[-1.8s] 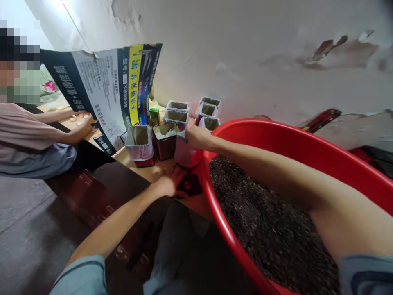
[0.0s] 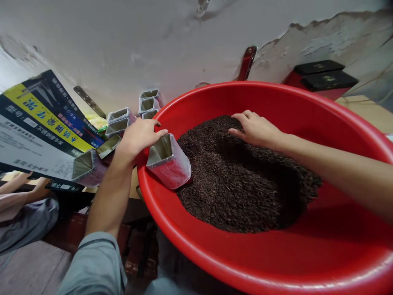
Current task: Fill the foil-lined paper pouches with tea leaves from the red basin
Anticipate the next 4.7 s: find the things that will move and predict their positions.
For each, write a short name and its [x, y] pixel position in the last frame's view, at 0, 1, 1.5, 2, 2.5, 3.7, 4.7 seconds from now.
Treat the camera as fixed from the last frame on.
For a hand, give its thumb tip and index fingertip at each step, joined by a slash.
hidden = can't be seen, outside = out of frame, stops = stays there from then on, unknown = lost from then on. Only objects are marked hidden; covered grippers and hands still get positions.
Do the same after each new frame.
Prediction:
pink foil-lined pouch in clear plastic wrap: [170, 161] [186, 157] [186, 152] [177, 128] [217, 123] [166, 117] [170, 126]
left hand: [164, 130]/[159, 127] [200, 141]/[204, 142] [185, 135]/[199, 131] [160, 120]/[169, 110] [201, 116]/[201, 107] [175, 131]/[146, 99] [178, 138]/[152, 103]
right hand: [230, 129]/[232, 117] [240, 134]/[252, 126] [236, 134]/[249, 128] unknown

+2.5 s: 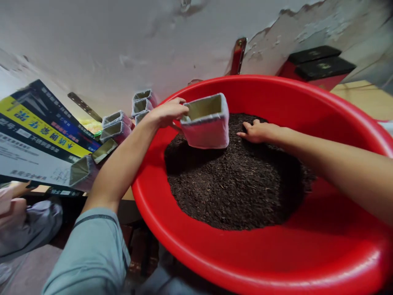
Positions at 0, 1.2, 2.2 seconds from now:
pink foil-lined pouch in clear plastic wrap: [206, 122] [157, 118] [162, 126]
left hand: [190, 116]/[191, 107] [165, 134]/[132, 104] [168, 140]/[140, 106]
right hand: [232, 133]/[243, 125] [169, 182]/[169, 177] [213, 174]/[219, 171]

